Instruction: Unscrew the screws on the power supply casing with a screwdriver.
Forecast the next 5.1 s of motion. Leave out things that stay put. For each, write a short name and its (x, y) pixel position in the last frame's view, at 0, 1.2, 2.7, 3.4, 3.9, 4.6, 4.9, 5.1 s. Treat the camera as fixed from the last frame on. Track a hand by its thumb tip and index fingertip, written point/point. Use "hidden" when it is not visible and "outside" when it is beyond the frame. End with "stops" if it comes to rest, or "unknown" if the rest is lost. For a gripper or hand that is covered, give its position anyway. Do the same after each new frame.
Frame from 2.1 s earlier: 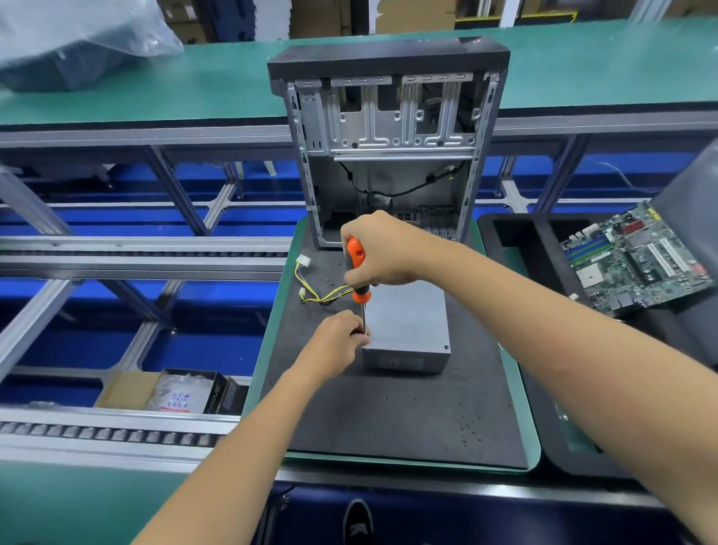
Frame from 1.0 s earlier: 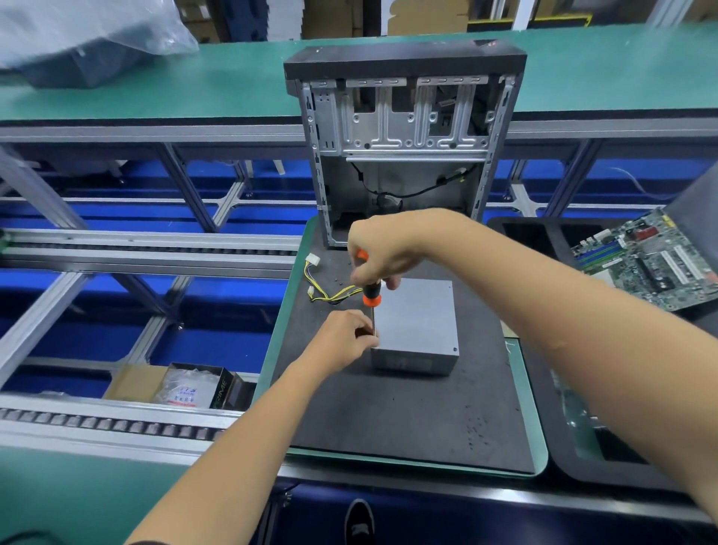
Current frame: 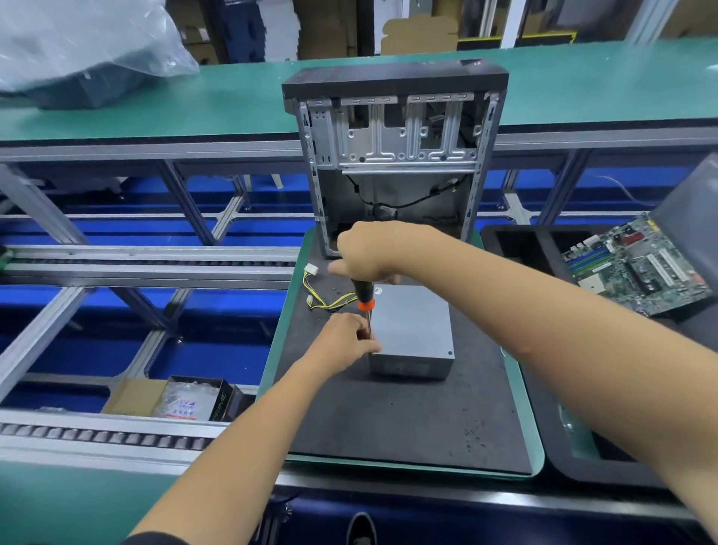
orange and black screwdriver: (366, 299) (376, 297) (373, 296) (374, 297) (382, 298) (372, 299) (379, 299) (389, 300)
right hand: (327, 265)/(362, 268) (357, 260)/(375, 267) (371, 277)/(363, 266) (347, 269)/(370, 271) (372, 261)/(382, 268) (372, 287)/(364, 269) (365, 272)/(383, 273) (386, 283)/(389, 275)

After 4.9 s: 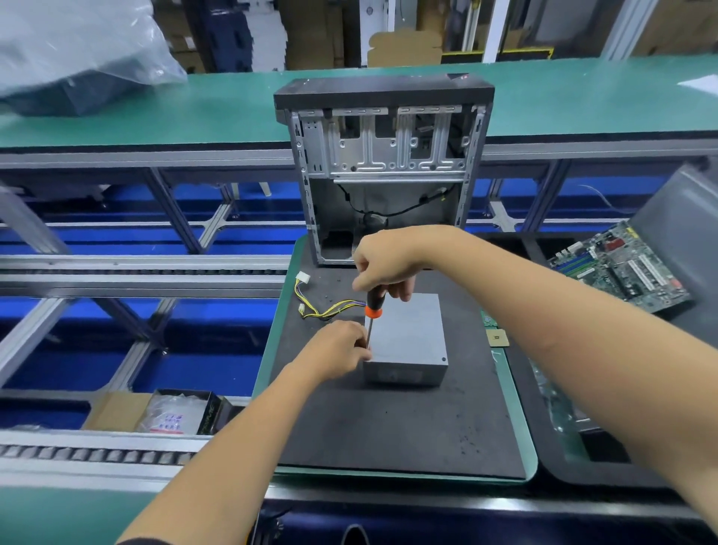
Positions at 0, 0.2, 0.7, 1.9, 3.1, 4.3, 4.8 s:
orange and black screwdriver: (374, 307) (384, 307) (389, 305) (369, 295) (373, 296) (425, 297) (437, 307)
left hand: (367, 351)/(363, 357) (365, 351)/(359, 354) (367, 350)/(360, 349) (309, 296)/(311, 298) (315, 294)/(322, 296) (424, 339)/(421, 346) (428, 351)/(428, 356)
right hand: (360, 280)/(378, 281) (381, 291)/(383, 283) (389, 290)/(392, 284) (370, 306)/(375, 298) (380, 307)/(375, 307) (411, 279)/(419, 270) (424, 285)/(432, 288)

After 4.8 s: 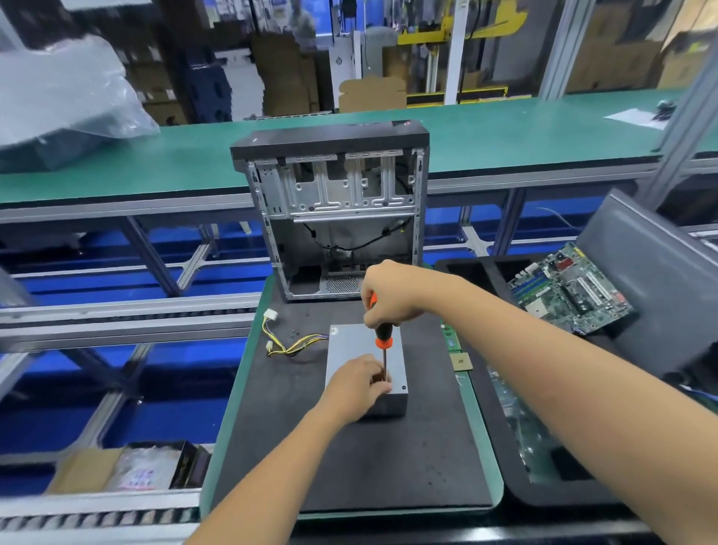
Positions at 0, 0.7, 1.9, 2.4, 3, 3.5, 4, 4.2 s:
orange and black screwdriver: (384, 337) (403, 341) stops
left hand: (387, 381)/(387, 385) (402, 382)/(401, 385) (406, 380)/(399, 382) (392, 381)/(398, 385) (406, 386)/(402, 388) stops
right hand: (370, 317)/(378, 319) (388, 319)/(401, 322) (393, 320)/(404, 323) (397, 321)/(409, 324) (397, 318)/(408, 321) (393, 322)/(403, 326) (386, 320)/(406, 321) (402, 332)/(397, 328)

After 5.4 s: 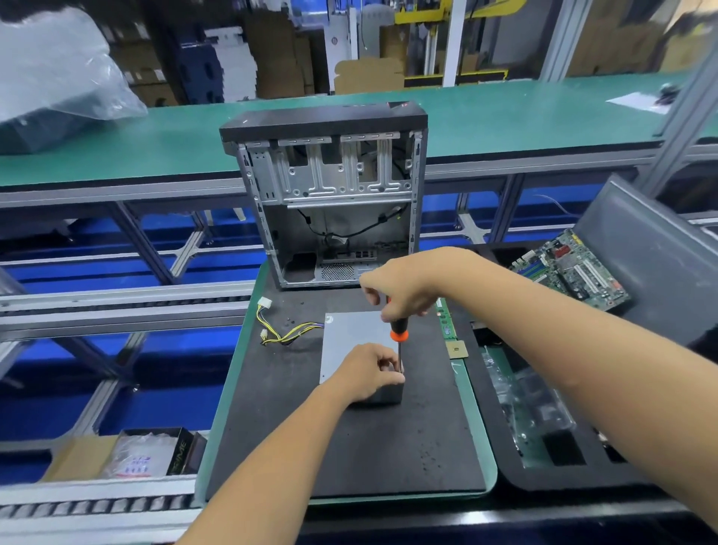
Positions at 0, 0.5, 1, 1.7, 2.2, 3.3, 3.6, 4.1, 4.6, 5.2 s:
right hand: (385, 311)/(386, 301) (369, 303)/(399, 303) (377, 318)/(385, 300) (380, 305)/(390, 300) (378, 296)/(392, 300) (386, 288)/(409, 296) (392, 312)/(384, 305) (376, 292)/(403, 297) (399, 305)/(400, 303) (378, 314)/(391, 306)

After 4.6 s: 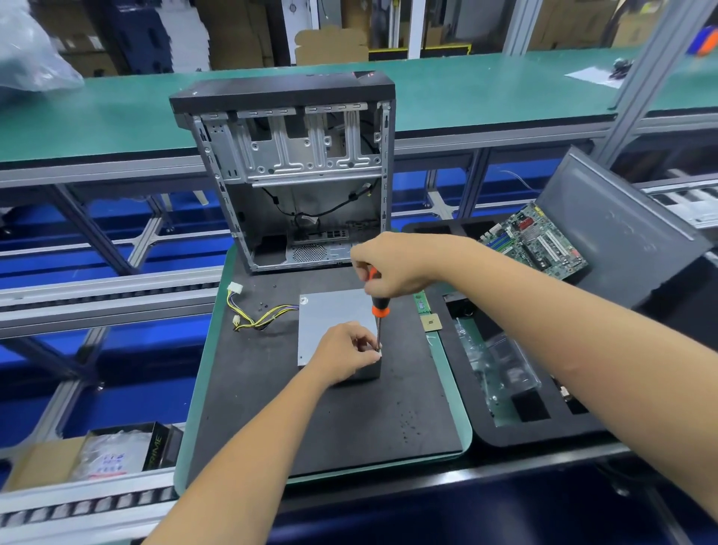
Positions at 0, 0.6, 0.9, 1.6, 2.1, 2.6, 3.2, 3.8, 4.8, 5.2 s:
right hand: (374, 281)/(375, 278) (354, 291)/(366, 282) (372, 288)/(361, 282) (359, 276)/(380, 274) (378, 288)/(368, 279) (370, 284)/(387, 276) (365, 291)/(367, 283) (379, 294)/(375, 285) (369, 281)/(377, 276) (382, 294)/(374, 284)

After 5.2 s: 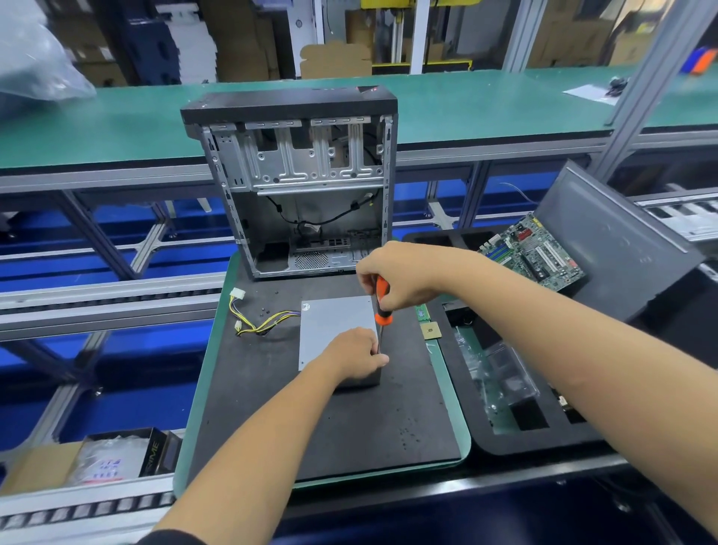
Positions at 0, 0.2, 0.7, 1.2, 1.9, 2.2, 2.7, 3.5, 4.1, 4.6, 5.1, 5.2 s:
orange and black screwdriver: (384, 314) (388, 312) (390, 311) (389, 312) (394, 310) (393, 309) (399, 296) (389, 302) (386, 307) (385, 310) stops
left hand: (385, 355)/(371, 354) (385, 355)/(371, 354) (382, 354)/(370, 352) (379, 352)/(369, 348) (371, 353)/(371, 348) (370, 354)/(380, 349) (373, 351)/(368, 352) (364, 354)/(367, 351) (377, 354)/(376, 355) stops
right hand: (383, 300)/(375, 291) (362, 290)/(394, 285) (368, 276)/(392, 279) (385, 298)/(382, 290) (392, 292)/(391, 286) (390, 288)/(391, 283) (386, 271)/(398, 266) (375, 275)/(392, 266) (373, 281)/(388, 273) (380, 274)/(389, 276) (383, 295)/(376, 297) (389, 299)/(376, 295)

